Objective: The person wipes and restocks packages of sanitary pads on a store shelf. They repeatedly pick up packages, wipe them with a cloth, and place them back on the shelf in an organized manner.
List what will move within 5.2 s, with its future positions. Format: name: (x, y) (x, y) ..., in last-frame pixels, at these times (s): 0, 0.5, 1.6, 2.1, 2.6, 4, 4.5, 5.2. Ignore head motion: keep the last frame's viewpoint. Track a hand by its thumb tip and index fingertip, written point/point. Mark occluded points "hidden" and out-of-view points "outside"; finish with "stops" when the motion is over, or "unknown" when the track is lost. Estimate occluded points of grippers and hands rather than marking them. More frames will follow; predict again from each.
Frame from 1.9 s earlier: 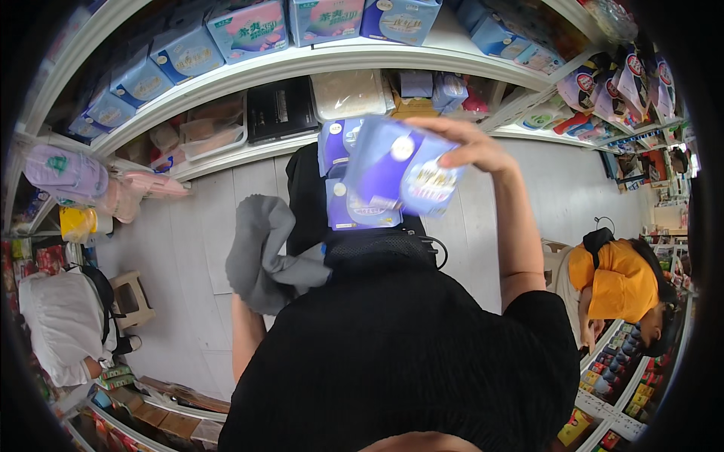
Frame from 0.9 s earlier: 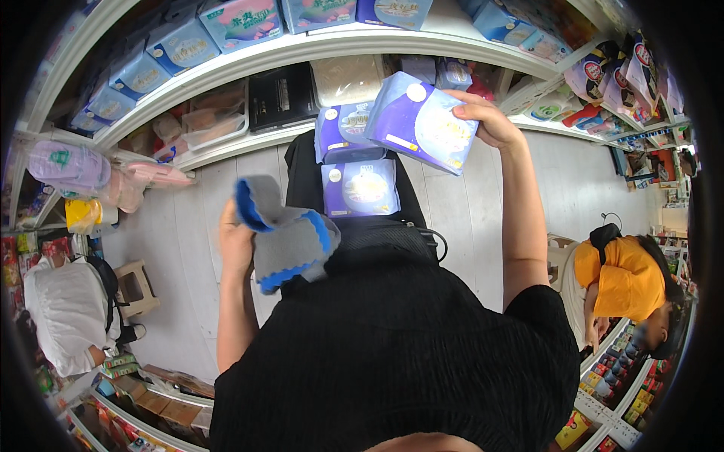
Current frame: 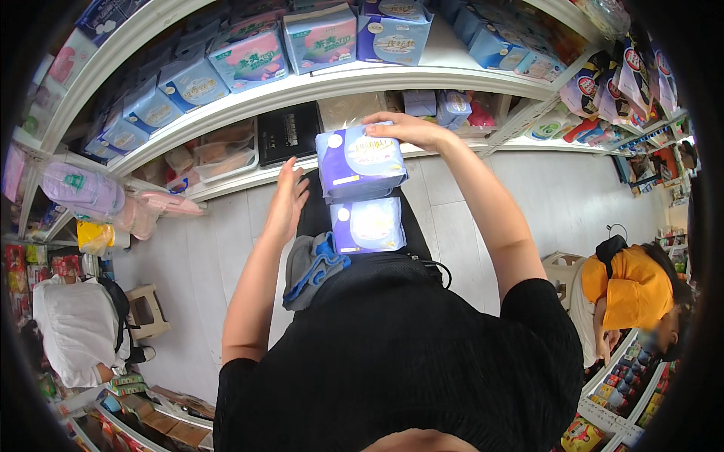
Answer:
purple sanitary pad pack: (361, 160) (362, 159) (454, 45) (444, 23) (452, 23) hidden hidden hidden
purple sanitary pad pack: (360, 194) (367, 189) (445, 13) hidden hidden hidden hidden hidden
purple sanitary pad pack: (368, 225) (368, 225) (368, 225) (368, 225) (368, 225) (446, 41) stops
left hand: (281, 167)/(295, 163) (340, 163)/(347, 164) (438, 69)/(418, 41) (386, 153)/(383, 125) (330, 193)/(327, 176) (329, 224)/(331, 212) (310, 241)/(302, 225) (285, 263)/(286, 262)
right hand: (369, 130)/(365, 125) (388, 152)/(378, 151) (448, 74)/(488, 53) (430, 47)/(459, 30) (433, 43)/(458, 24) (457, 52)/(477, 37) (518, 65)/(512, 37) (528, 73)/(527, 39)

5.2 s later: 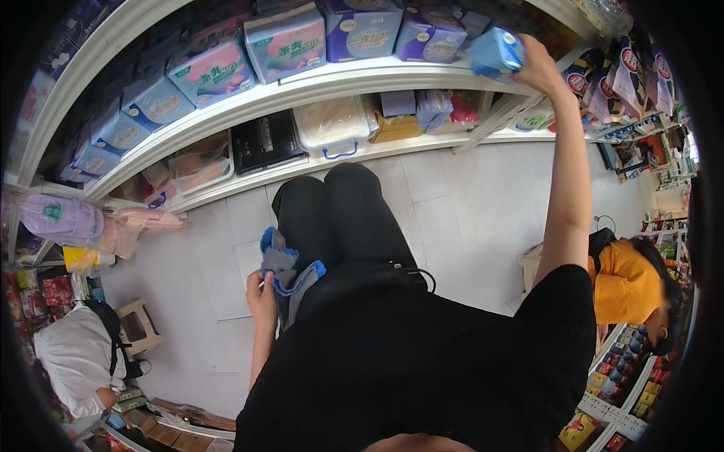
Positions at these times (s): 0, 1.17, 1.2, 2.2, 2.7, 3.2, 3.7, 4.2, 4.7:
gray and blue cleaning cloth: (288, 275) (315, 217) (322, 218) (323, 244) (324, 257) (341, 269) (327, 257) (240, 242) (278, 248)
blue sanitary pad pack: (496, 53) (364, 223) (368, 227) (333, 192) (314, 204) (313, 226) (345, 192) (333, 235) (324, 210)
left hand: (267, 275)/(267, 273) (349, 241)/(360, 215) (361, 243)/(374, 218) (294, 189)/(326, 184) (294, 199)/(313, 187) (310, 198)/(332, 187) (310, 229)/(327, 221) (201, 224)/(221, 212) (252, 228)/(272, 224)
right hand: (517, 72)/(517, 36) (358, 242)/(358, 203) (359, 243)/(358, 205) (339, 221)/(368, 168) (334, 242)/(346, 201) (322, 245)/(343, 199) (360, 210)/(368, 158) (339, 189)/(341, 190) (355, 207)/(365, 171)

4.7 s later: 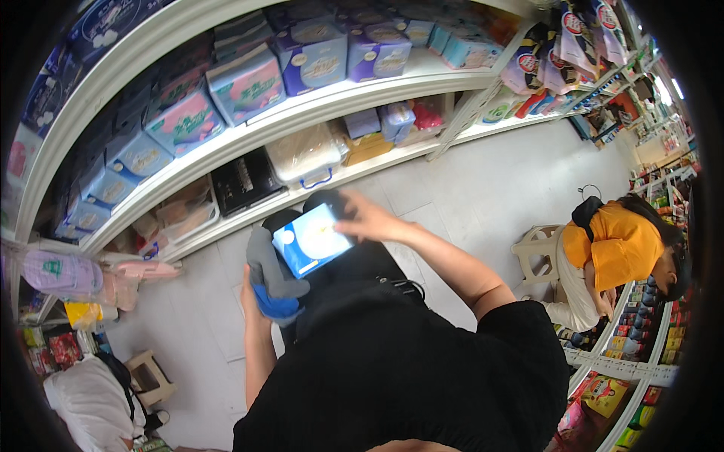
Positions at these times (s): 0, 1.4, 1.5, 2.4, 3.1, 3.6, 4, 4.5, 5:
gray and blue cleaning cloth: (273, 280) (281, 287) (281, 285) (258, 279) (245, 247) (282, 260) (260, 245) (261, 284) (285, 299)
blue sanitary pad pack: hidden hidden hidden (336, 259) (316, 262) (326, 282) (302, 270) (319, 281) (292, 237)
left hand: (245, 264)/(263, 259) (261, 276)/(287, 266) (261, 275)/(287, 264) (232, 279)/(258, 260) (274, 282)/(264, 256) (277, 290)/(265, 255) (234, 264)/(245, 243) (295, 263)/(297, 243) (242, 276)/(270, 256)
right hand: (338, 229)/(343, 194) (420, 41)/(412, 8) (419, 37)/(416, 6) (352, 237)/(334, 224) (326, 257)/(307, 240) (315, 260)/(300, 246) (331, 239)/(307, 235) (305, 300)/(302, 245) (309, 266)/(314, 194)

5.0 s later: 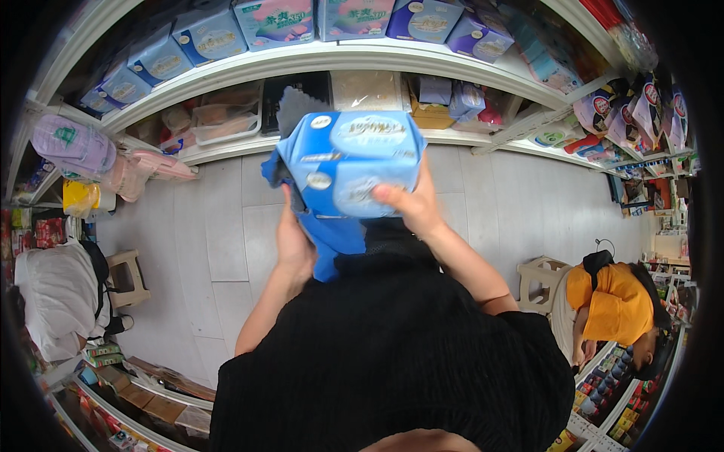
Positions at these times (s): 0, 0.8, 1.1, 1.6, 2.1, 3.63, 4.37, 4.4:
gray and blue cleaning cloth: (317, 226) (300, 248) (313, 253) (306, 232) (303, 249) stops
blue sanitary pad pack: (353, 162) (338, 194) (343, 191) (357, 175) (388, 160) (361, 182) stops
left hand: (280, 188)/(313, 178) (288, 206)/(301, 195) (289, 197)/(306, 195) (261, 208)/(289, 200) (300, 220)/(307, 236) (324, 210)/(306, 193) stops
right hand: (374, 191)/(391, 128) (358, 219)/(370, 164) (379, 182)/(363, 176) (381, 183)/(403, 140) (427, 149)/(421, 137) (498, 19)/outside (503, 29)/(510, 3) (503, 31)/(512, 5)

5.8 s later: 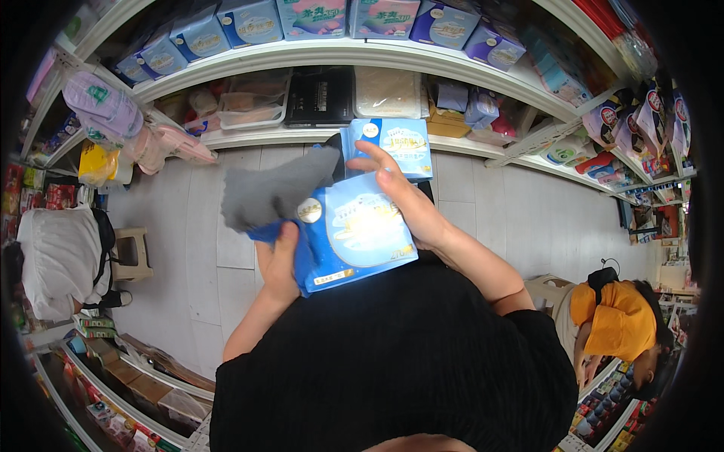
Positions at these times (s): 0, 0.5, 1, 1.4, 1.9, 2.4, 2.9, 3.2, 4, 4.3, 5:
gray and blue cleaning cloth: (275, 198) (252, 194) (323, 220) (299, 200) (239, 204) (302, 272) (232, 251) (290, 274) (298, 233) (379, 229) (347, 200)
blue sanitary pad pack: (353, 232) (339, 232) (356, 266) (330, 242) (326, 214) (274, 194) (290, 209) (258, 202) (440, 119) (402, 132) (411, 136)
left hand: (284, 224)/(288, 198) (265, 229)/(271, 201) (338, 246)/(343, 218) (326, 208)/(313, 209) (228, 209)/(257, 189) (253, 225)/(286, 204) (210, 228)/(248, 196) (232, 228)/(266, 203) (302, 213)/(302, 219) (383, 270)/(356, 255) (312, 175)/(324, 179)
right hand: (374, 176)/(360, 143) (387, 239)/(365, 184) (330, 230)/(329, 162) (334, 253)/(344, 175) (360, 220)/(359, 148) (299, 239)/(317, 166) (331, 250)/(320, 172) (304, 237)/(274, 132) (475, 106)/(448, 85) (418, 110)/(405, 105) (421, 125)/(423, 84)

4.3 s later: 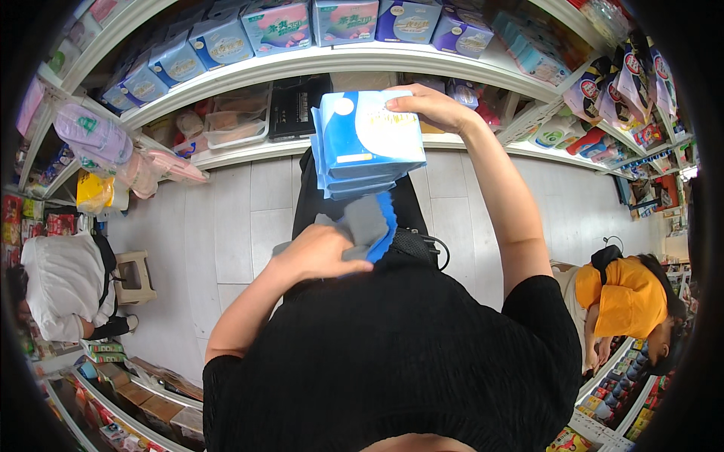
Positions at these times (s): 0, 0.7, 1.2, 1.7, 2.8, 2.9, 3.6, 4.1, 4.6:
gray and blue cleaning cloth: (356, 229) (320, 203) (320, 203) (320, 203) (320, 203) (320, 203) (320, 203) (439, 196) (486, 133)
blue sanitary pad pack: (358, 190) (358, 190) (369, 184) (359, 103) (360, 131) (360, 131) (363, 115) (363, 123) (363, 125)
blue sanitary pad pack: (358, 175) (358, 175) (368, 182) (357, 148) (360, 173) (359, 175) (366, 157) (362, 170) (363, 174)
blue sanitary pad pack: (370, 131) (376, 133) (373, 143) (366, 219) (370, 224) (372, 226) (373, 203) (361, 219) (361, 219)
left hand: (369, 270)/(342, 259) (291, 184)/(305, 186) (303, 114)/(336, 139) (314, 151)/(320, 122) (328, 126)/(340, 131) (329, 124)/(344, 132) (337, 115)/(344, 112) (332, 123)/(343, 118) (332, 130)/(340, 123)
right hand: (385, 108)/(376, 105) (388, 122)/(390, 82) (424, 117)/(396, 134) (400, 151)/(386, 126) (383, 258)/(403, 192) (383, 257)/(403, 195) (386, 222)/(397, 177) (457, 214)/(455, 209) (518, 124)/(519, 117)

